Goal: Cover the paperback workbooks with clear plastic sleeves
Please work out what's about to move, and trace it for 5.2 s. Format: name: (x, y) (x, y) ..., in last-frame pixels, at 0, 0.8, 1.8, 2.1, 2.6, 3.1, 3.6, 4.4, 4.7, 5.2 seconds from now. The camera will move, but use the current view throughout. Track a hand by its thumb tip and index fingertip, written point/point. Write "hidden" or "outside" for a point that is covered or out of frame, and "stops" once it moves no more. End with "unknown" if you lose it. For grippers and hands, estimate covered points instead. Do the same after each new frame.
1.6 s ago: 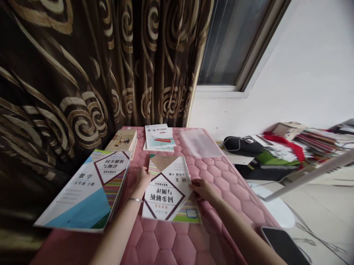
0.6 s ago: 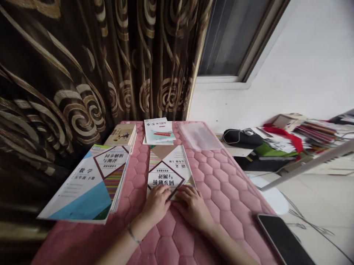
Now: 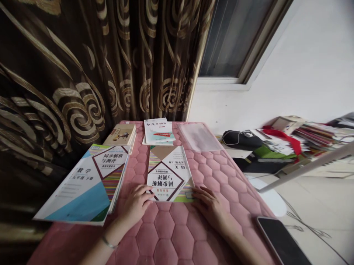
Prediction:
white and tan Chinese workbook: (169, 172) (169, 171) (169, 172) (170, 171) (171, 177) (177, 188) (174, 169) stops
left hand: (148, 198)/(156, 196) (166, 200)/(171, 199) (152, 201)/(155, 200) (161, 200)/(164, 200) (154, 204)/(154, 207) (141, 182)/(147, 180) (146, 165)/(148, 159) (144, 171)/(147, 166) (144, 171)/(148, 168) (171, 187)/(173, 189)
right hand: (195, 201)/(190, 196) (172, 200)/(172, 193) (195, 193)/(189, 192) (176, 155)/(173, 151) (182, 151)/(182, 152) (209, 185)/(215, 191) (201, 175)/(205, 179) (199, 176)/(203, 180) (199, 176)/(204, 181) (200, 176)/(203, 178)

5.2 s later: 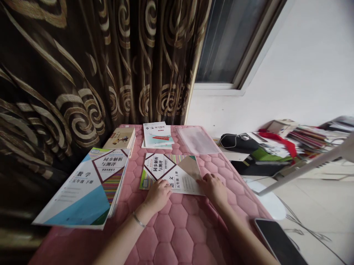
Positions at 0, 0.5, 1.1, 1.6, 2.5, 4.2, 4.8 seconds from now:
white and tan Chinese workbook: (171, 173) (171, 173) (171, 173) (172, 173) (171, 172) (173, 187) (173, 188)
left hand: (170, 190)/(172, 193) (165, 190)/(168, 193) (137, 190)/(149, 189) (166, 191)/(169, 192) (139, 189)/(149, 188) (148, 182)/(150, 180) (150, 179)/(150, 182)
right hand: (199, 179)/(201, 181) (179, 191)/(177, 192) (209, 195)/(198, 194) (176, 193)/(176, 189) (207, 195)/(196, 193) unknown

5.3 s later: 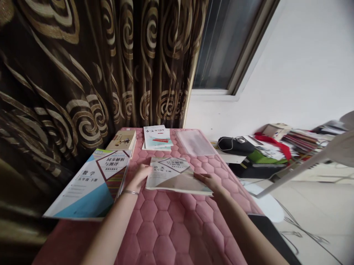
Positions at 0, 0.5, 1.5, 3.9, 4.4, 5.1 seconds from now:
white and tan Chinese workbook: (174, 175) (174, 180) (176, 158) (112, 177) (103, 185) (105, 183)
left hand: (155, 169)/(154, 173) (161, 174)/(158, 176) (155, 162)/(153, 166) (94, 164)/(91, 167) (75, 178)/(79, 176) (79, 177)/(81, 176)
right hand: (193, 173)/(193, 180) (189, 177)/(190, 183) (194, 168)/(192, 171) (138, 155)/(136, 164) (124, 166)/(123, 171) (126, 165)/(129, 167)

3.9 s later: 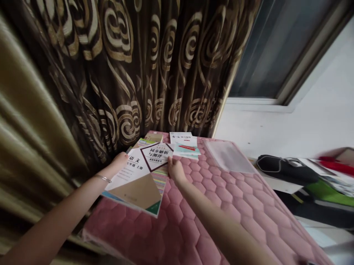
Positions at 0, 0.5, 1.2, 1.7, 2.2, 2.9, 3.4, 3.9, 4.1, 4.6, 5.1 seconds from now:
white and tan Chinese workbook: (142, 172) (131, 177) (133, 176) (132, 177) (132, 176) (132, 170) stops
clear plastic sleeve: (229, 157) (229, 157) (229, 157) (229, 157) (229, 157) (229, 157) (229, 157) (237, 141) (237, 139) (231, 185) (244, 176)
left hand: (129, 157)/(128, 159) (114, 166)/(116, 165) (116, 166)/(117, 166) (117, 167)/(118, 167) (115, 166)/(118, 165) (151, 176)/(155, 169) (182, 185)/(181, 178) (182, 185)/(181, 178) (182, 185)/(182, 178) (174, 183)/(179, 178) (194, 189)/(199, 190)
right hand: (168, 156)/(165, 164) (152, 164)/(151, 168) (154, 164)/(156, 166) (153, 167)/(154, 168) (133, 210)/(133, 193) (169, 200)/(165, 191) (233, 177)/(229, 177) (225, 164)/(221, 163) (237, 157)/(233, 155) (199, 221)/(193, 214) (239, 195)/(238, 196)

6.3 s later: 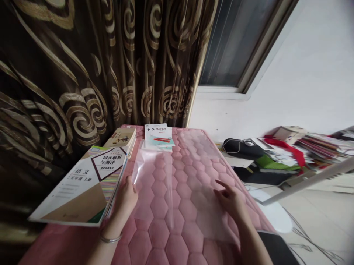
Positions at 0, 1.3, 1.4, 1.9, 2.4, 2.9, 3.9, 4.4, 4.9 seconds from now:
clear plastic sleeve: (174, 193) (167, 179) (166, 178) (164, 178) (145, 178) (153, 179) (167, 183) stops
white and teal calligraphy workbook: (160, 137) (160, 137) (159, 137) (154, 137) (179, 182) (189, 193) (203, 194) (202, 196) (200, 198)
left hand: (130, 186)/(133, 181) (168, 209)/(171, 191) (169, 210)/(171, 191) (171, 211)/(171, 190) (166, 208)/(172, 193) (161, 207)/(170, 195) (177, 219)/(178, 195) (174, 221)/(177, 198) (174, 225)/(178, 199)

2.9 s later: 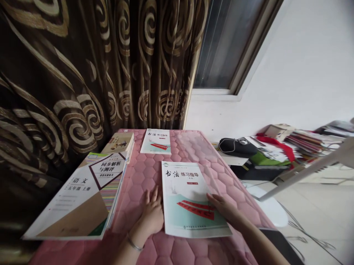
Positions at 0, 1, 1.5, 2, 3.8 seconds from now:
clear plastic sleeve: (155, 184) (168, 188) stops
white and teal calligraphy workbook: (191, 196) (205, 196) (204, 198) stops
left hand: (164, 213)/(173, 199) (181, 224)/(180, 199) (178, 227)/(179, 202) (179, 231)/(180, 203) (178, 235)/(179, 206)
right hand: (205, 195)/(206, 202) (223, 198)/(226, 207) (225, 198)/(225, 208) (224, 200)/(225, 206) (218, 190)/(221, 199)

